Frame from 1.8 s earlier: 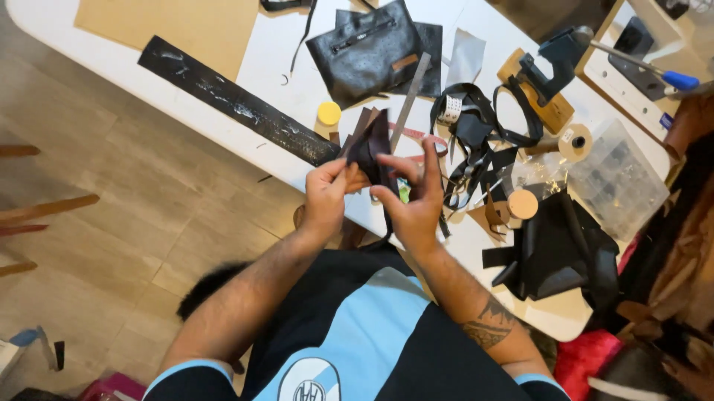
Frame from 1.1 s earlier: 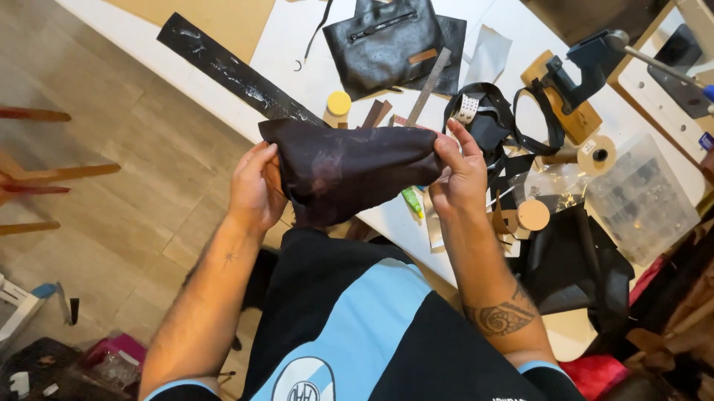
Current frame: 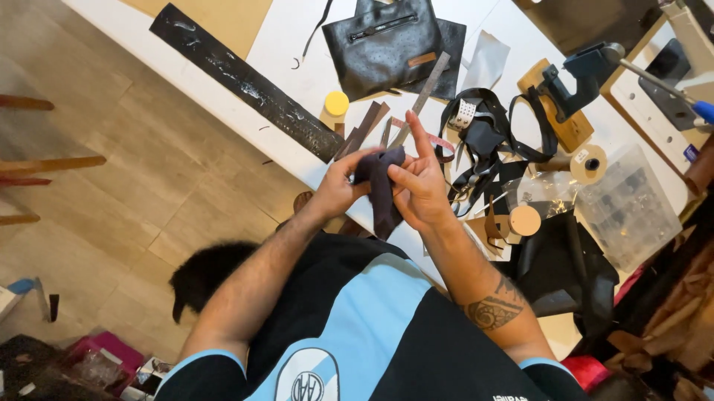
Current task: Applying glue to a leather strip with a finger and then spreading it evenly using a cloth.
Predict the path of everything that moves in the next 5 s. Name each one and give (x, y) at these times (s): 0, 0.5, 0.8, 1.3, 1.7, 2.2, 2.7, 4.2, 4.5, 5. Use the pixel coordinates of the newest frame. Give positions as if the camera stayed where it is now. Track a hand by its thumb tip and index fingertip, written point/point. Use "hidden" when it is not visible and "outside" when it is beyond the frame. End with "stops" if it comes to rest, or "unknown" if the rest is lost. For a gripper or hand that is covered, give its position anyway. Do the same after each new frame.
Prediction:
dark purple cloth: (380, 184) (315, 156) (356, 177) (368, 173) (367, 179) (356, 179) (353, 204) (241, 127) (233, 125) (221, 119)
left hand: (379, 184)/(376, 162) (333, 165)/(364, 159) (357, 162)/(365, 160) (378, 206)/(363, 194) (324, 184)/(315, 183) (333, 188)/(314, 151) (347, 178)/(347, 178) (248, 127)/(246, 123) (238, 114)/(238, 112) (217, 105)/(221, 100)
right hand: (390, 170)/(416, 119) (415, 158)/(435, 122) (363, 184)/(403, 132) (378, 171)/(404, 140) (414, 160)/(422, 139) (393, 182)/(423, 138) (364, 201)/(407, 149) (227, 128)/(237, 114) (223, 119)/(238, 103) (207, 105)/(235, 99)

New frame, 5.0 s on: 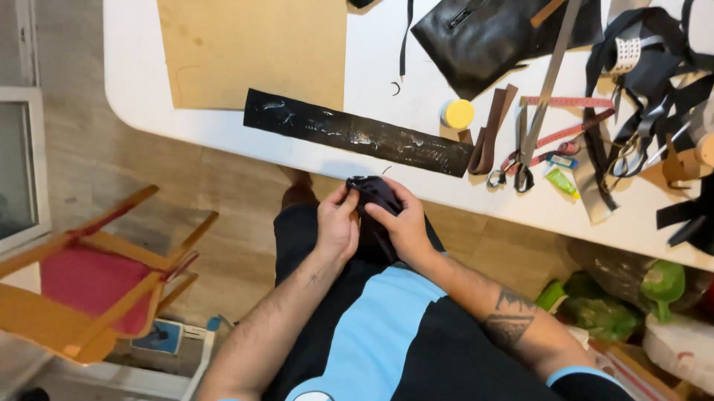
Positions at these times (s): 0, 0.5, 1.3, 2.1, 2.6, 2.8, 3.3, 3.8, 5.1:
dark purple cloth: (375, 200) (364, 173) (348, 165) (256, 38) (247, 26) (255, 24) (255, 18) (236, 49) (205, 43)
wide black leather strip: (357, 131) (357, 131) (332, 103) (276, 59) (278, 63) (280, 61) (274, 61) (276, 61) (271, 54)
left hand: (360, 184)/(359, 176) (292, 100)/(292, 63) (228, 43)/(226, 42) (179, 10)/outside (182, 12)/outside (183, 12)/outside (183, 15)/outside (184, 14)/outside (177, 7)/outside
right hand: (367, 201)/(380, 175) (363, 163)/(371, 155) (346, 153)/(356, 153) (246, 40)/(241, 31) (217, 17)/(215, 12) (229, 18)/(227, 15) (229, 12)/(230, 13) (250, 27)/(251, 26) (215, 11)/(221, 9)

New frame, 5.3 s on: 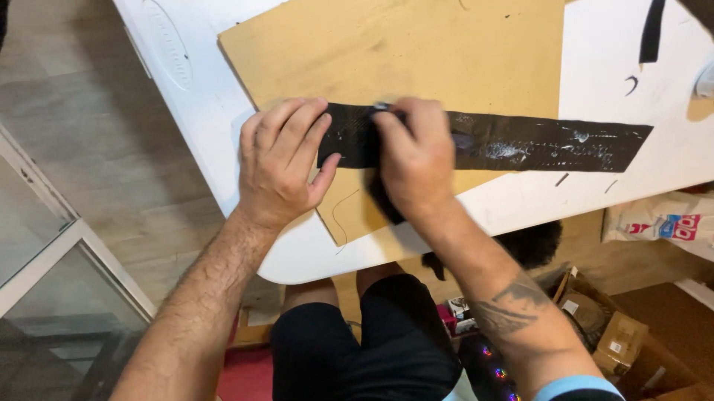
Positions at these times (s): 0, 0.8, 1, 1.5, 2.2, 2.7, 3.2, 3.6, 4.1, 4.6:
dark purple cloth: (386, 180) (447, 227) (450, 206) (441, 194) (468, 189) (470, 188) (462, 198) (448, 210) (452, 220) (436, 197)
wide black leather strip: (469, 140) (517, 138) (533, 137) (540, 146) stops
left hand: (339, 151)/(326, 117) (339, 159)/(336, 120) (338, 168)/(335, 133) (363, 134)/(427, 104) (336, 131)/(402, 113) (327, 125)/(423, 100) (312, 108)/(461, 101) (307, 107)/(453, 105) stops
right hand: (385, 119)/(381, 118) (441, 203)/(454, 190) (446, 184)/(467, 173) (456, 166)/(468, 158) (477, 133)/(472, 144) (480, 123)/(484, 132) (482, 143)/(489, 145) (437, 150)/(433, 163) (425, 159)/(425, 171) (421, 138)/(411, 146)

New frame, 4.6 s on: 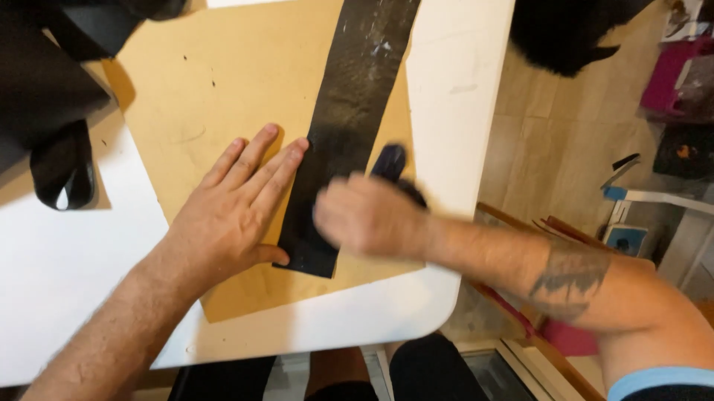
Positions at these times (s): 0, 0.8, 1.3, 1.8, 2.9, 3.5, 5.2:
dark purple cloth: (396, 178) (415, 91) (391, 126) (401, 148) (394, 226) (393, 242) (510, 50)
left hand: (283, 262)/(298, 144) (282, 261)/(292, 139) (282, 262)/(281, 133) (282, 268)/(283, 140) (282, 256)/(292, 140) (284, 257)/(288, 146) outside
right hand: (321, 190)/(332, 193) (338, 64)/(351, 75) (321, 103)/(331, 102) (318, 151)/(330, 160) (319, 227)/(332, 235) (312, 253)/(321, 259) (496, 21)/(486, 9)

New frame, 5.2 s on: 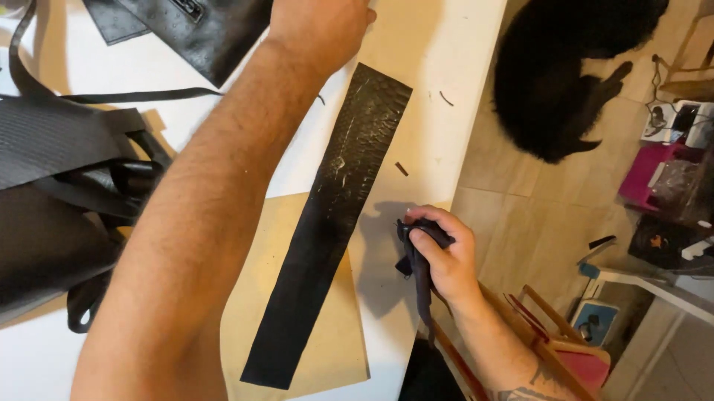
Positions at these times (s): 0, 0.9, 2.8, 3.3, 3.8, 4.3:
dark purple cloth: (422, 251) (392, 330) (400, 322) (341, 337) (326, 347) (385, 315)
small white glue jar: hidden (352, 310) (363, 270) (295, 290) (284, 282) (183, 259)
yellow jar lid: hidden (330, 313) (231, 160) (219, 156) stops
left hand: (362, 38)/(358, 1) (324, 338)/(348, 312) (255, 200)/(234, 149) (283, 333)/(269, 264) (287, 329)/(259, 270) (231, 306)/(160, 286)
right hand: (414, 228)/(410, 214) (342, 347)/(343, 301) (357, 319)/(385, 261) (290, 336)/(302, 255) (289, 362)/(287, 296) (351, 325)/(354, 256)

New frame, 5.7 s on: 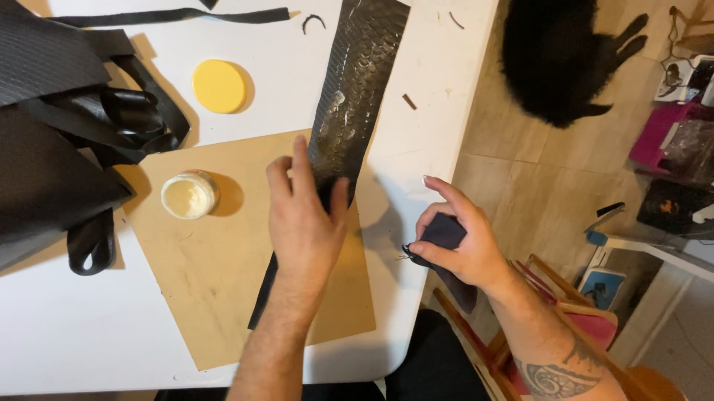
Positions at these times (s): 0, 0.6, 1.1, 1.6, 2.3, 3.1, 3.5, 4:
dark purple cloth: (444, 245) (405, 253) (438, 222) (448, 193) (413, 211) (346, 305) (341, 323) (316, 325)
wide black leather strip: (338, 156) (291, 200) (303, 203) (308, 214) (311, 241) (295, 244) stops
left hand: (336, 181)/(299, 138) (281, 288)/(221, 245) (294, 317)/(261, 306) (278, 366)/(261, 356) (305, 388)/(273, 375) (264, 330)/(261, 324) (266, 329)/(263, 324) (262, 320)/(259, 315)
right hand: (410, 245)/(423, 179) (349, 260)/(317, 198) (362, 254)/(320, 205) (382, 216)/(313, 195) (340, 242)/(298, 202) (298, 331)/(298, 326) (290, 351)/(295, 343) (287, 287)/(288, 286)

